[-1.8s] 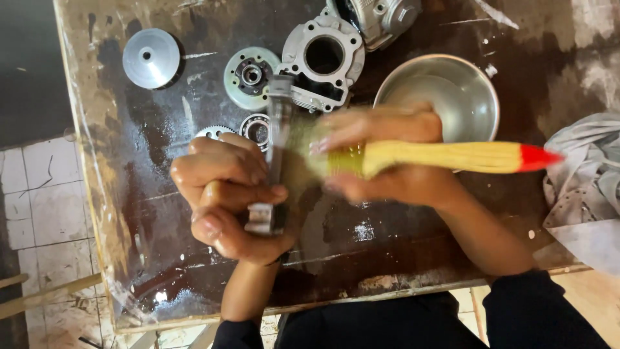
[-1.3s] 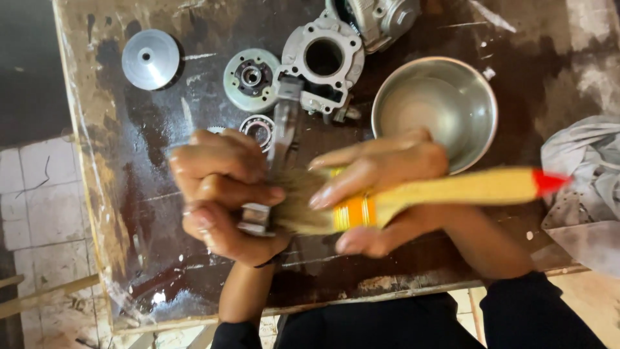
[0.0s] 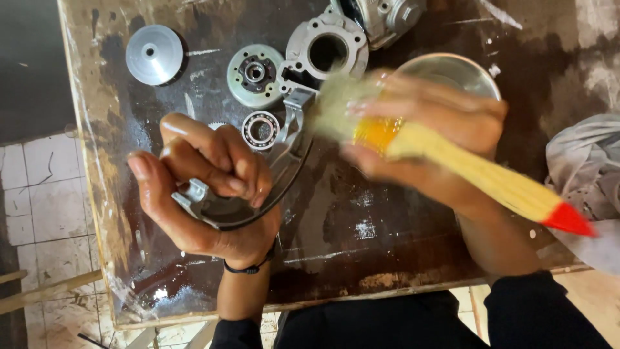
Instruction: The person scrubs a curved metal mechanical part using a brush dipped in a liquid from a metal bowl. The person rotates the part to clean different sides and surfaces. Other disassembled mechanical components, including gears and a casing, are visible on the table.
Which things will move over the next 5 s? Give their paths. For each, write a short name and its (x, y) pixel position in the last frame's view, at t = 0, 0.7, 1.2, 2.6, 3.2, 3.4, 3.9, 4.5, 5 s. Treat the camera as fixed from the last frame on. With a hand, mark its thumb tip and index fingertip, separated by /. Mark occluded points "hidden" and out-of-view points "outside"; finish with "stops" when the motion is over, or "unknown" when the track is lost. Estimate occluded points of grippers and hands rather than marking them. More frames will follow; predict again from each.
curved metal brake shoe: (271, 184) (279, 166) (291, 161) (273, 182) (291, 191) (292, 181) (308, 105) (296, 143) (312, 98)
yellow paintbrush with red tip: (441, 155) (418, 174) (437, 150) (394, 157) (425, 123) (400, 131) (411, 88) (470, 167) (404, 188)
left hand: (115, 165)/(199, 198) (152, 160)/(227, 183) (166, 156)/(244, 179) (197, 172)/(274, 184) (173, 119)/(245, 188) (164, 114)/(246, 170) (264, 73)/(286, 56) (295, 93)/(311, 85) (292, 85)/(314, 55)
right hand: (346, 161)/(359, 131) (322, 179)/(329, 143) (344, 135)/(362, 98) (313, 154)/(329, 106) (366, 127)/(338, 117) (363, 114)/(317, 125) (413, 50)/(348, 56) (385, 163)/(366, 145) (338, 172)/(328, 161)

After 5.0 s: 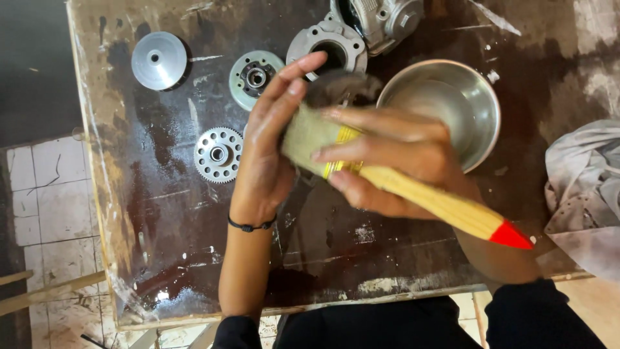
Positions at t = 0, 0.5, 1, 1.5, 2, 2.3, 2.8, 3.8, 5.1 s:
curved metal brake shoe: (316, 99) (275, 105) (228, 85) (255, 88) (303, 107) (292, 102) (296, 106) (295, 107) (265, 105)
yellow paintbrush with red tip: (402, 184) (421, 232) (456, 116) (490, 124) (398, 163) (410, 175) (402, 170) (419, 151) (440, 200)
left hand: (297, 85)/(318, 59) (263, 100)/(281, 56) (200, 76)/(244, 57) (221, 66)/(270, 77) (292, 81)/(311, 57) (275, 78)/(297, 54) (289, 81)/(310, 60) (282, 85)/(296, 64) (239, 79)/(251, 50)
right hand: (339, 169)/(330, 157) (348, 214)/(340, 212) (429, 127)/(426, 104) (431, 114)/(421, 93) (352, 136)/(341, 116) (342, 169)/(334, 162) (348, 144)/(342, 139) (361, 132)/(353, 126) (372, 196)/(358, 198)

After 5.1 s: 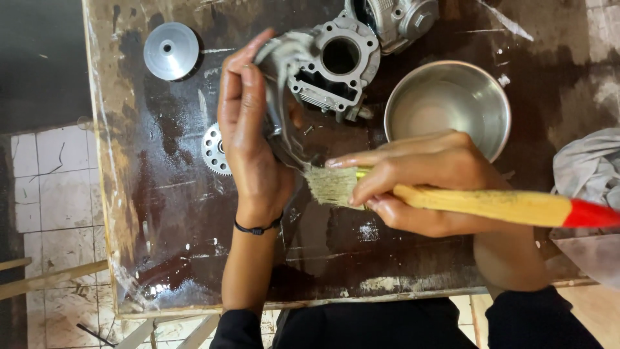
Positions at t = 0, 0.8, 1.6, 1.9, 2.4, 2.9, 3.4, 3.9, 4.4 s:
curved metal brake shoe: (275, 99) (307, 109) (290, 102) (296, 105) (295, 101) (305, 111) (307, 111) (304, 106) (302, 105)
yellow paintbrush with red tip: (450, 200) (443, 176) (451, 227) (445, 209) (443, 195) (444, 188) (444, 157) (421, 161) (425, 167)
left hand: (250, 72)/(262, 42) (289, 74)/(305, 58) (268, 70)/(287, 56) (274, 72)/(295, 55) (272, 70)/(288, 60) (291, 79)/(317, 55) (293, 77)/(317, 58) (286, 79)/(301, 55) (284, 82)/(298, 65)
right hand: (380, 194)/(366, 196) (381, 148)/(374, 146) (387, 237)/(369, 226) (365, 196)/(353, 180) (373, 151)/(367, 145) (363, 193)/(343, 164) (385, 110)/(393, 93) (374, 110)/(382, 93) (369, 128)/(371, 104)

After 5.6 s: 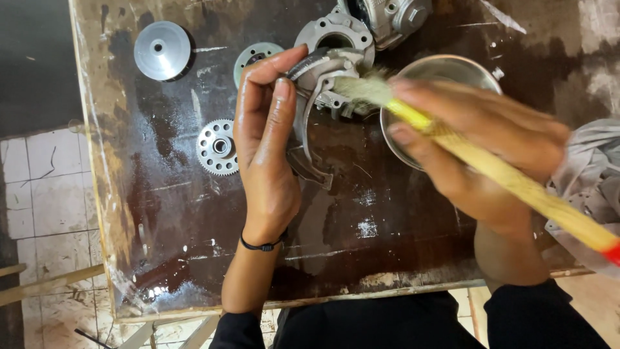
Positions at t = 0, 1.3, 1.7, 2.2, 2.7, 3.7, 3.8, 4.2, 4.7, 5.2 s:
curved metal brake shoe: (301, 107) (317, 116) (315, 113) (314, 124) (314, 124) (323, 122) stops
yellow paintbrush with red tip: (470, 155) (507, 168) (515, 135) (543, 159) (528, 125) (525, 130) (526, 132) (527, 129) (514, 128) (516, 122)
left hand: (284, 89)/(297, 66) (303, 93)/(318, 75) (290, 98)/(303, 75) (294, 109)/(307, 91) (296, 104)/(312, 86) (311, 117)/(312, 102) (311, 116)/(314, 98) (308, 113)/(311, 95) (304, 108)/(309, 89) (308, 111)/(313, 93)
right hand: (400, 118)/(407, 89) (423, 135)/(429, 116) (431, 119)/(437, 90) (474, 154)/(493, 124) (439, 116)/(448, 86) (444, 116)/(453, 82) (446, 124)/(455, 87) (448, 120)/(456, 83) (436, 118)/(442, 85) (443, 108)/(449, 74)

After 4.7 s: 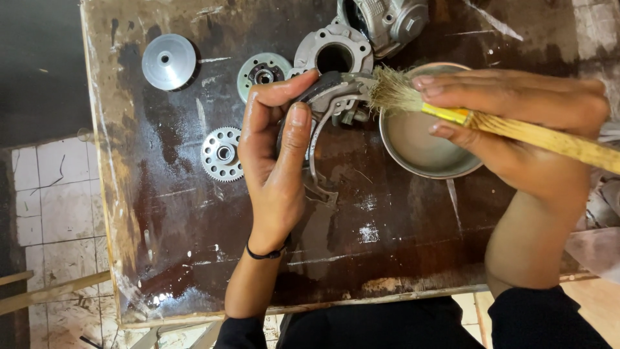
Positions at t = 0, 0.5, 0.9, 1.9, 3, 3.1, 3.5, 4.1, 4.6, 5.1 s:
yellow paintbrush with red tip: (502, 126) (503, 120) (511, 123) (518, 146) (463, 193) (478, 167) (472, 161) (459, 176) (472, 143) (461, 171)
left hand: (302, 110)/(307, 92) (306, 112)/(311, 95) (304, 110)/(309, 94) (311, 115)/(314, 99) (336, 124)/(325, 99) (331, 124)/(316, 100) (330, 122)/(305, 101) (327, 119)/(307, 101) (334, 116)/(310, 100) (336, 120)/(307, 100)
right hand: (429, 117)/(433, 86) (435, 108)/(440, 76) (439, 117)/(445, 82) (456, 146)/(464, 116) (399, 163)/(408, 136) (405, 138)/(421, 106) (406, 125)/(417, 93) (391, 145)/(399, 112) (408, 113)/(415, 80) (387, 148)/(392, 110)

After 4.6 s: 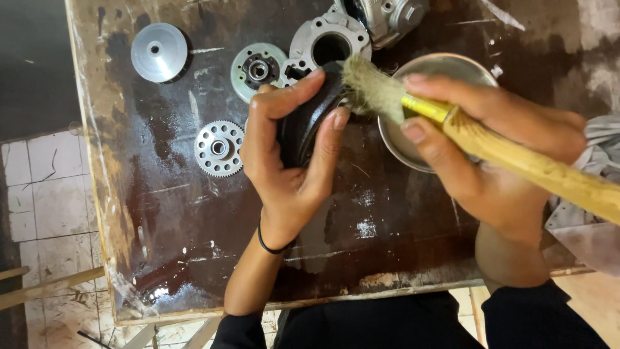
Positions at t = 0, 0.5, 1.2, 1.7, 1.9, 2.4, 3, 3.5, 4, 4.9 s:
curved metal brake shoe: (310, 112) (308, 114) (298, 103) (307, 110) (305, 107) (310, 102) (307, 106) (308, 110) (318, 117) (328, 113)
yellow paintbrush with red tip: (484, 142) (471, 170) (485, 166) (456, 192) (461, 176) (449, 202) (424, 228) (462, 165) (457, 173) (435, 200)
left hand: (338, 110)/(312, 93) (339, 115)/(308, 93) (327, 101)/(299, 82) (272, 139)/(304, 83) (256, 147)/(297, 86) (240, 137)/(307, 86) (247, 134)/(313, 93) (251, 138)/(314, 86) (257, 129)/(329, 93) (202, 149)/(328, 101)
right hand: (417, 108)/(425, 73) (393, 144)/(399, 104) (416, 137)/(426, 106) (383, 146)/(394, 108) (386, 128)/(399, 90) (367, 161)/(369, 137) (338, 178)/(340, 155) (388, 122)/(403, 86) (400, 135)/(420, 98) (350, 188)/(346, 154)

